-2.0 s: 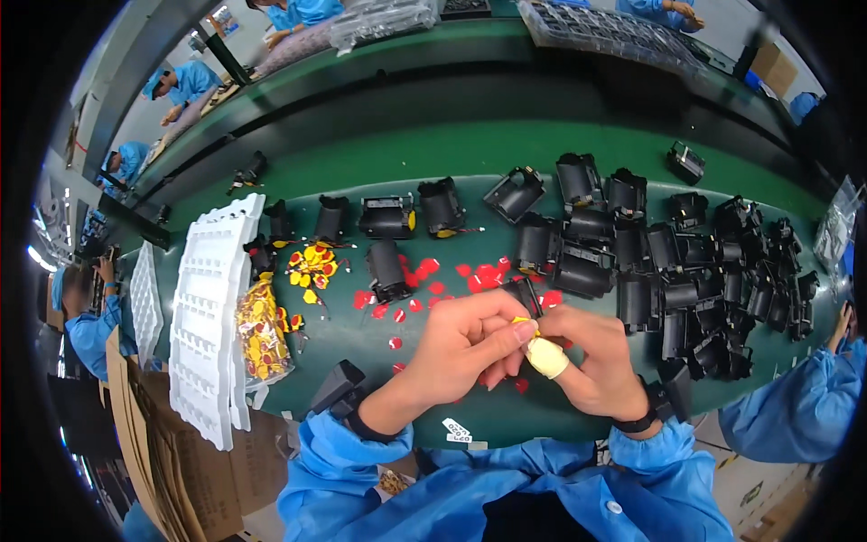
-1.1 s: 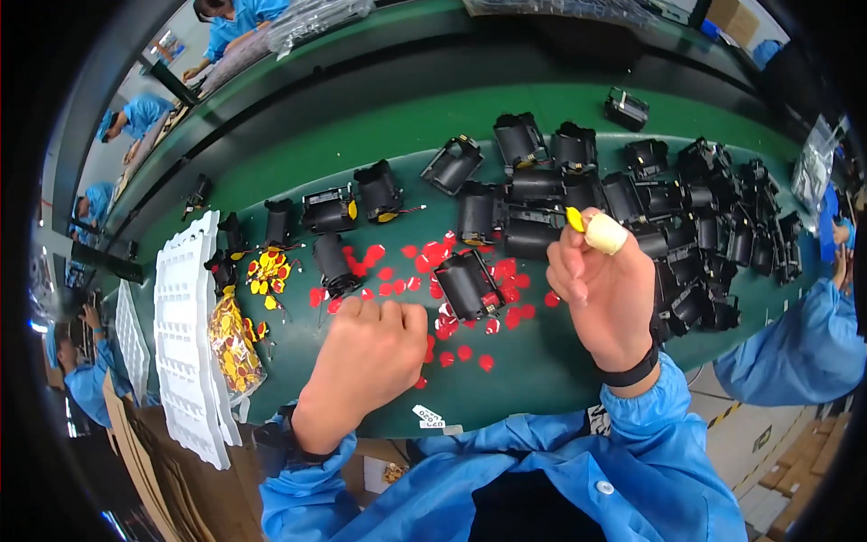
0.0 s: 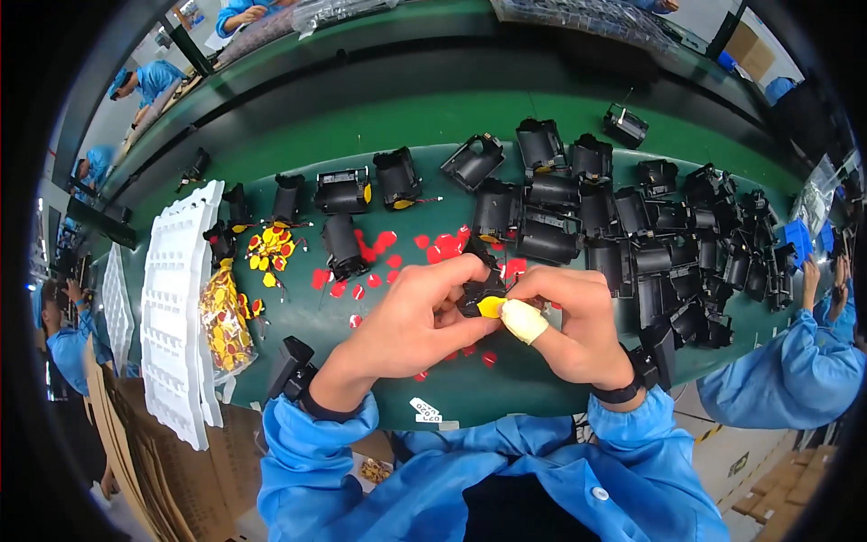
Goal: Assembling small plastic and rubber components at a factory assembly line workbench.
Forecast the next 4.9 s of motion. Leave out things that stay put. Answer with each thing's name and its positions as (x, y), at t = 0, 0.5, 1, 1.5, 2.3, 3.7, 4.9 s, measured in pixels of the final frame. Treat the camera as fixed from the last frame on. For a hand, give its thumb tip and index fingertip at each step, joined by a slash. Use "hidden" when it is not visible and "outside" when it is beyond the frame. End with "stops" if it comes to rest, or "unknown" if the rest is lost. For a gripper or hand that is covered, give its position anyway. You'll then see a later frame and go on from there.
yellow disc with wire: (490, 306) (488, 334) (463, 236) (304, 147) stops
black plastic housing: (481, 282) (484, 297) (474, 195) (414, 102) stops
yellow disc with wire: hidden hidden hidden hidden hidden (542, 282) (591, 246)
black plastic housing: (625, 125) (625, 125) (625, 125) (625, 125) (625, 125) (625, 125) (541, 79)
left hand: (489, 325)/(483, 292) (495, 348)/(487, 322) (470, 242)/(463, 218) (415, 107)/(414, 95) (275, 294)/(272, 285) (472, 307)/(480, 300) (519, 93)/(498, 98)
right hand: (511, 313)/(513, 305) (500, 334)/(501, 247) (549, 294)/(582, 208) (567, 273)/(572, 246) (543, 298)/(540, 279) (558, 269)/(542, 297) (593, 259)/(580, 250)

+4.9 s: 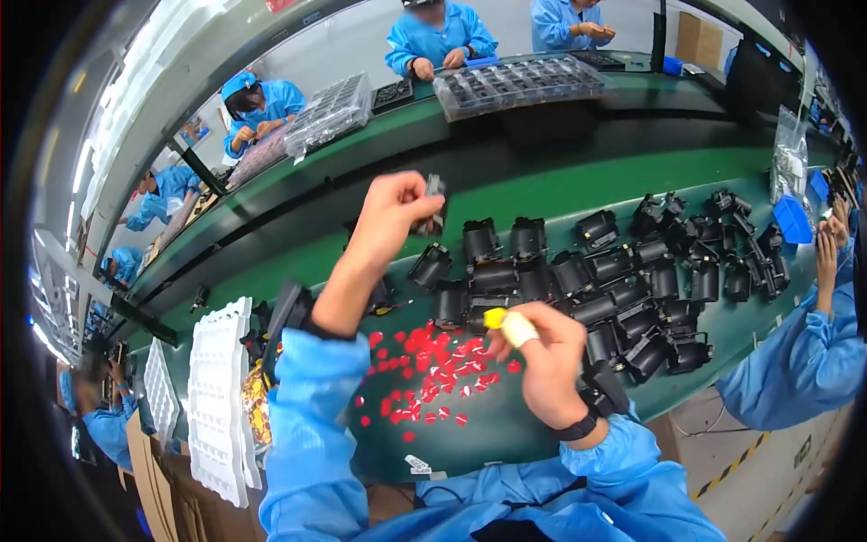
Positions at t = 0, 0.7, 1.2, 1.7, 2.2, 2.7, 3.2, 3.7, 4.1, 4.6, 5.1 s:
yellow disc with wire: (494, 318) (516, 306) (510, 320) (688, 486) (610, 448) (541, 403) (547, 396) (562, 400) stops
black plastic housing: (431, 205) (515, 370) (435, 366) (729, 302) hidden hidden hidden hidden hidden hidden hidden
black housing with red and yellow discs: (251, 345) (251, 345) (251, 345) (251, 345) (251, 345) (251, 345) (251, 345) (251, 345) (251, 345) (264, 334) (291, 345)
left hand: (441, 206)/(426, 216) (511, 402)/(507, 371) (459, 381)/(451, 355) (724, 343)/(728, 333) (596, 372)/(590, 364) (342, 461)/(345, 462) (351, 465)/(349, 465) (262, 436)/(262, 436) (280, 387)/(259, 370) (269, 346)/(266, 341) (323, 371)/(310, 360)
right hand: (514, 326)/(503, 321) (527, 310)/(516, 315) (529, 337)/(521, 321) (680, 503)/(690, 483) (613, 458)/(613, 448) (555, 413)/(552, 404) (570, 426)/(556, 405) (604, 435)/(604, 419) (479, 467)/(444, 457) (405, 402)/(387, 392) (305, 366)/(312, 345)

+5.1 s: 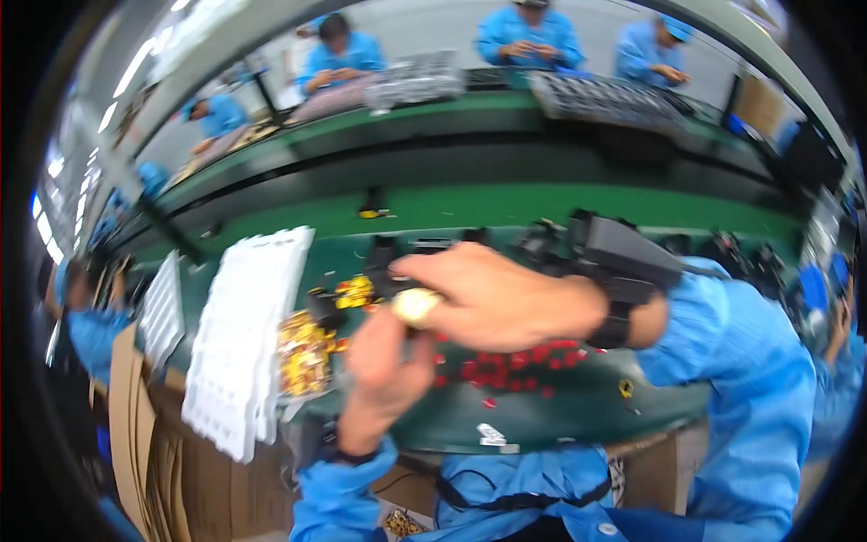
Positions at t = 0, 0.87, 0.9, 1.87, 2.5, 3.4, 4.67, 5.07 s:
black housing with red and yellow discs: (393, 282) (543, 164) (542, 170) (484, 184) stops
white plastic tray: (240, 339) (240, 339) (240, 339) (240, 339) (242, 342) (197, 312) hidden hidden
left hand: (411, 322)/(404, 306) (391, 354)/(390, 344) (391, 355)/(390, 345) (217, 356)/(213, 344) (247, 310)/(237, 292) (211, 353)/(197, 349) (267, 269)/(263, 269) (284, 257)/(280, 261)
right hand: (412, 307)/(412, 288) (547, 164)/(555, 159) (545, 169)/(554, 166) (501, 277)/(479, 257) (578, 348)/(544, 324) (375, 382)/(311, 347) unknown

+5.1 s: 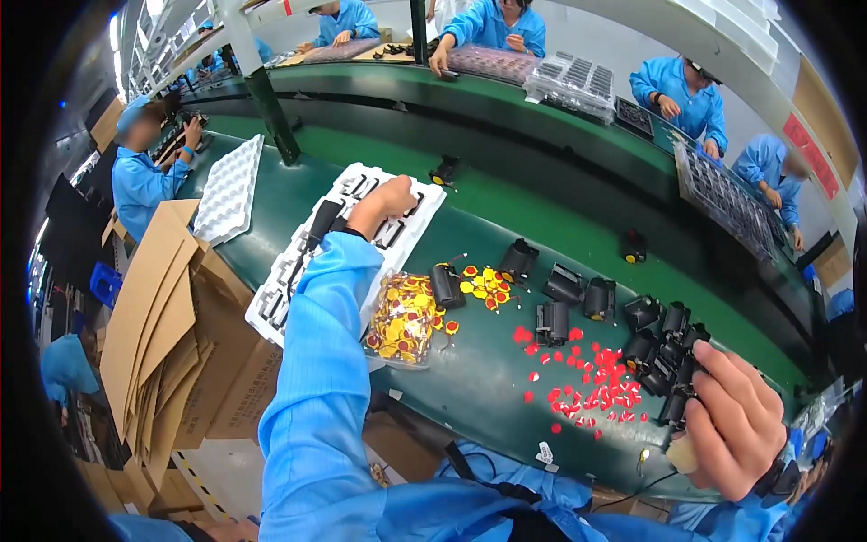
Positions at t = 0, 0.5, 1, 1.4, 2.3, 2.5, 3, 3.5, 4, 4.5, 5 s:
black and metal roller module: hidden hidden (513, 350) (534, 441) (531, 491) (556, 461) (448, 131) (384, 160) (345, 149) stops
small white paper strip: hidden hidden (515, 351) (530, 448) (517, 495) (509, 477) (506, 440) (504, 404) (501, 374) hidden hidden
left hand: (413, 204)/(404, 204) (412, 208)/(400, 205) (514, 373)/(517, 358) (528, 448)/(554, 429) (520, 502)/(524, 503) (514, 478)/(511, 480) (528, 395)/(516, 395) (529, 424)/(526, 409) (507, 383)/(496, 388) (580, 492)/(578, 491) (592, 538)/(589, 533)
right hand: (691, 432)/(710, 399) (757, 499)/(774, 473) (574, 463)/(589, 423) (537, 479)/(555, 438) (535, 517)/(539, 500) (553, 489)/(562, 459) (442, 105)/(431, 126) (382, 140)/(382, 139) (551, 278)/(551, 257) unknown

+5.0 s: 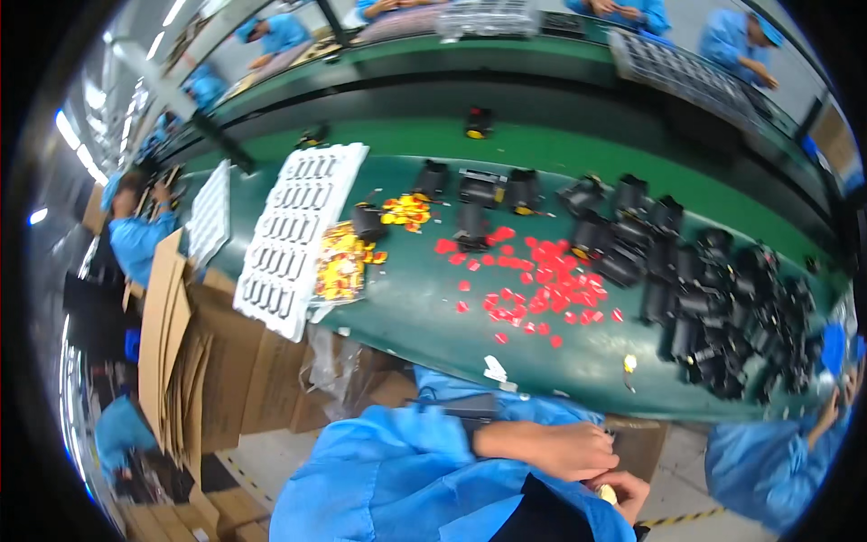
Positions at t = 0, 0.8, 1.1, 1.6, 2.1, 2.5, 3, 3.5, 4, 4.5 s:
black and metal roller module: (329, 165) (368, 185) (395, 199) (523, 328) (507, 357) (492, 361) (363, 88) (354, 126) (336, 128) (336, 128)
small white paper strip: hidden hidden (396, 193) (527, 323) (522, 346) (511, 349) (415, 316) (416, 327) (415, 330) (415, 336)
left hand: (590, 474)/(587, 468) (323, 173)/(315, 172) (404, 211)/(401, 215) (533, 347)/(537, 342) (538, 362)/(535, 368) (519, 362)/(518, 367) (430, 317)/(430, 329) (432, 327)/(429, 334) (431, 330)/(428, 337) (429, 336)/(429, 342)
right hand: (596, 493)/(599, 485) (564, 421)/(558, 408) (533, 383)/(528, 352) (526, 378)/(528, 323) (524, 394)/(520, 341) (524, 391)/(522, 340) (433, 58)/(425, 76) (390, 126)/(391, 124) (422, 119)/(418, 115) (414, 114)/(409, 112)

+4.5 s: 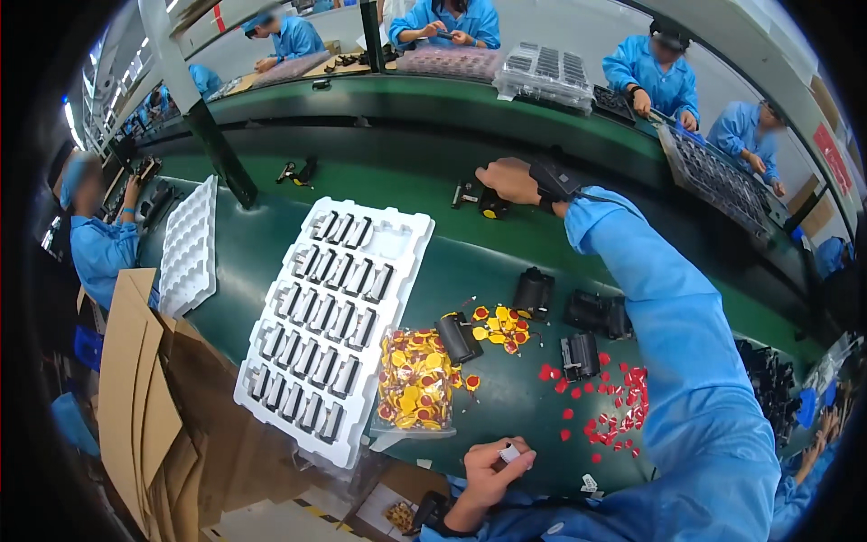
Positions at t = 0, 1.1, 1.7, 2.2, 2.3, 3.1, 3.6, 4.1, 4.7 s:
black housing with yellow disc: (458, 337) (458, 337) (458, 337) (458, 337) (462, 336) (685, 266) (705, 282) stops
black and metal roller module: (379, 282) (379, 282) (379, 282) (379, 282) (379, 282) (379, 282) hidden hidden (373, 257)
small white paper strip: (509, 454) (628, 529) hidden hidden hidden hidden hidden hidden hidden
left hand: (528, 455)/(526, 460) (623, 530)/(622, 524) outside (451, 360)/(442, 311) (453, 354)/(451, 308) (572, 387)/(573, 383) (372, 275)/(361, 274) (376, 267)/(375, 265) (364, 257)/(368, 258)
right hand: (496, 185)/(490, 181) outside (615, 537)/(609, 532) (646, 513)/(647, 508) (650, 512)/(651, 505) (684, 260)/(686, 273) (715, 244)/(721, 241) (755, 398)/(757, 382) (725, 450)/(724, 440)

